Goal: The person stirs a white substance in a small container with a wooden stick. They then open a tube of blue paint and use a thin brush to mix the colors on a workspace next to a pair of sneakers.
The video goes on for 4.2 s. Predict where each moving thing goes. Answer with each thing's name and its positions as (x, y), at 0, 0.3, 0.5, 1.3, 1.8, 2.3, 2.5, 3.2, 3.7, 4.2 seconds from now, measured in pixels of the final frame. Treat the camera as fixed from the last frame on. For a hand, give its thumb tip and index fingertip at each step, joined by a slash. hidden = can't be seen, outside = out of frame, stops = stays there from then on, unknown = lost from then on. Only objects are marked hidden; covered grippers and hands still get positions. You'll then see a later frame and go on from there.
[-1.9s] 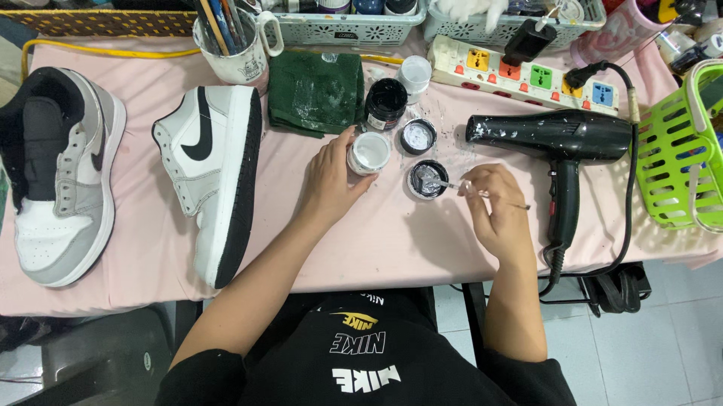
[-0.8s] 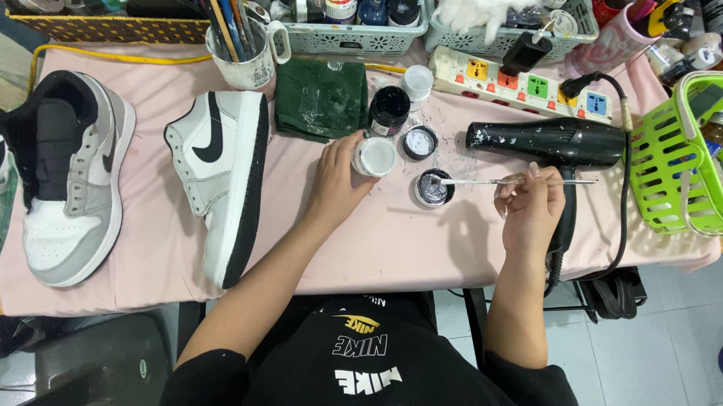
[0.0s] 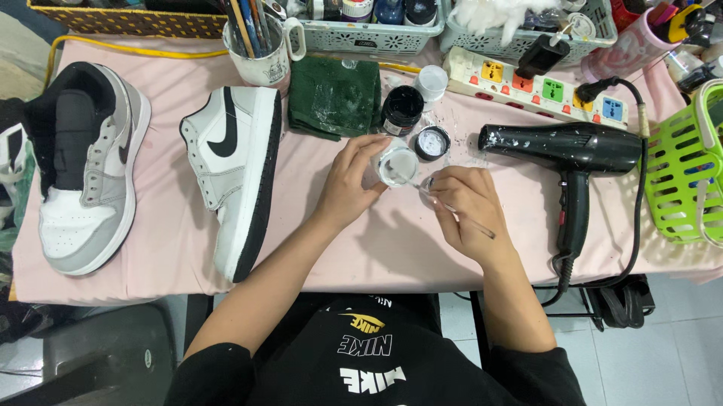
small jar of light gray paint: (395, 165) (395, 164) (395, 163) (392, 161) (386, 157) stops
thin paintbrush: (443, 204) (448, 199) (448, 194) (439, 189) (437, 165) (431, 171) stops
left hand: (389, 188)/(387, 141) (388, 186)/(386, 140) (387, 186)/(387, 139) (386, 183)/(384, 139) (384, 177)/(379, 136) (381, 177)/(380, 136) (380, 175)/(380, 136) stops
right hand: (432, 197)/(436, 194) (433, 189)/(437, 187) (433, 188)/(435, 188) (429, 186)/(431, 183) (423, 167)/(431, 166) (419, 171)/(426, 169) (422, 173)/(426, 172) (418, 172)/(424, 172) (418, 167)/(426, 167) (420, 166)/(423, 164)

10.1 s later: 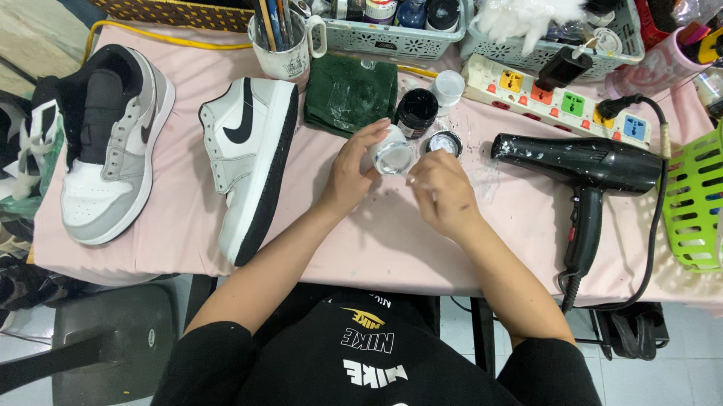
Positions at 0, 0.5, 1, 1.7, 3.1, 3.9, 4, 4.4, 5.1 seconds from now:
small jar of light gray paint: (391, 153) (385, 148) (388, 143) (393, 148) (382, 141) (404, 169) stops
thin paintbrush: (427, 187) (429, 186) (479, 145) (459, 163) (473, 154) (509, 198) stops
left hand: (385, 166)/(381, 138) (386, 164)/(376, 126) (390, 166)/(378, 122) (384, 170)/(385, 128) (380, 164)/(371, 124) (404, 192)/(397, 149) (403, 191)/(396, 148) (402, 190)/(395, 146) (399, 191)/(390, 147)
right hand: (410, 177)/(421, 181) (422, 180)/(427, 177) (501, 132)/(497, 146) (449, 153)/(453, 163) (475, 142)/(480, 156) (499, 186)/(508, 196) (489, 187)/(498, 200) (491, 186)/(501, 200) (496, 183)/(503, 197)

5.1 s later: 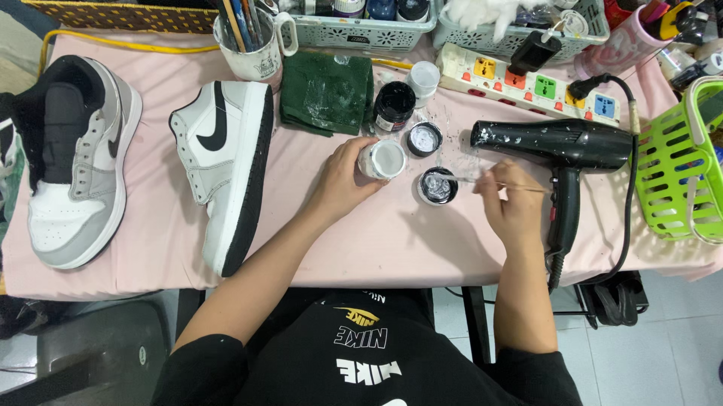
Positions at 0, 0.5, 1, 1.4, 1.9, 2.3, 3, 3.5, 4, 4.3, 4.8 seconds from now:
thin paintbrush: (489, 183) (524, 173) (482, 192) (526, 164) (441, 185) (437, 182) (431, 170) (429, 162) (430, 169) (425, 166) (427, 163)
left hand: (384, 184)/(372, 140) (386, 185)/(374, 140) (385, 184)/(375, 140) (383, 180)/(377, 131) (380, 177)/(376, 129) (379, 175)/(375, 127) stops
right hand: (481, 170)/(488, 183) (541, 151)/(536, 172) (474, 176)/(482, 188) (555, 140)/(544, 162) (415, 164)/(433, 171) (412, 166)/(429, 171) (410, 158)/(428, 166) (406, 153)/(421, 154) (407, 167)/(417, 163) (400, 169)/(419, 164) (410, 158)/(426, 158)

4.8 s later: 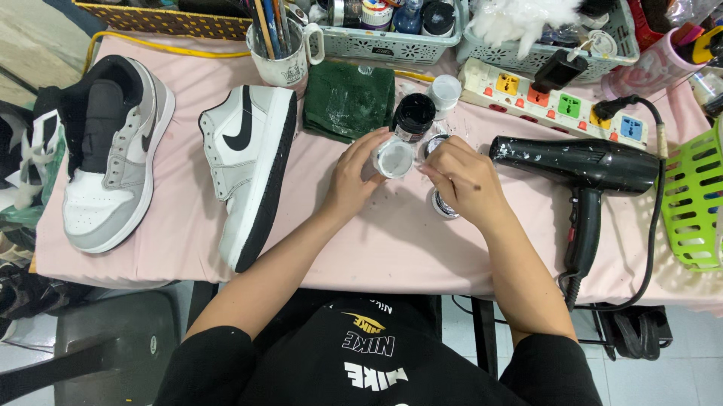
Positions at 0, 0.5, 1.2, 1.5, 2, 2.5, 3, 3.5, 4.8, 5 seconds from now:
thin paintbrush: (438, 174) (439, 177) (441, 180) (442, 179) (435, 181) (438, 179) (434, 173) (432, 179) stops
right hand: (421, 168)/(437, 169) (419, 172)/(434, 169) (417, 174)/(428, 171) (420, 174)/(427, 172) (415, 180)/(427, 181) (418, 172)/(434, 174) (416, 162)/(434, 167) (409, 175)/(428, 175) (404, 186)/(415, 179) (405, 181)/(426, 179)

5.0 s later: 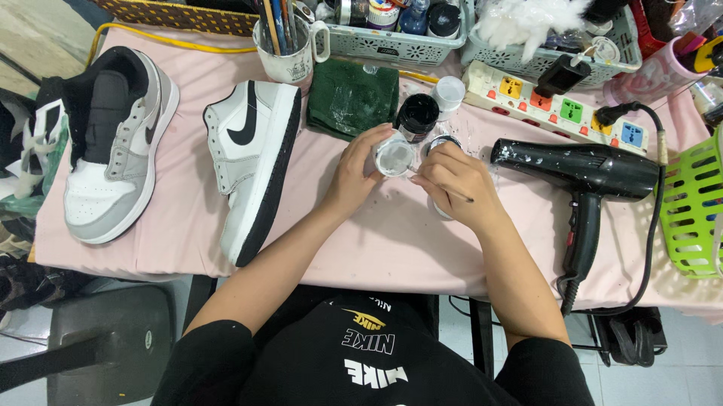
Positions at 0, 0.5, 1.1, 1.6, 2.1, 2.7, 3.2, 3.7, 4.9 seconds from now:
small jar of light gray paint: (393, 156) (394, 153) (392, 153) (387, 150) (374, 147) (371, 151) (372, 153) (363, 149) (368, 156)
thin paintbrush: (434, 183) (441, 178) (442, 172) (429, 164) (430, 133) (420, 137) (417, 153) (418, 163) (383, 101)
black jar lid smeared with paint: (444, 204) (444, 204) (444, 204) (444, 204) (444, 204) (444, 204) (444, 204) hidden (456, 194)
left hand: (390, 173)/(389, 132) (391, 173)/(388, 131) (390, 174)/(386, 131) (389, 171)/(376, 128) (382, 170)/(359, 132) (380, 172)/(361, 134) (384, 173)/(365, 131) (379, 167)/(355, 126) (380, 177)/(339, 118)
right hand: (409, 179)/(430, 178) (416, 166)/(429, 168) (419, 168)/(431, 170) (417, 163)/(420, 166) (399, 127)/(410, 131) (397, 132)/(402, 136) (397, 146)/(408, 147) (392, 157)/(403, 161) (445, 216)/(481, 169)

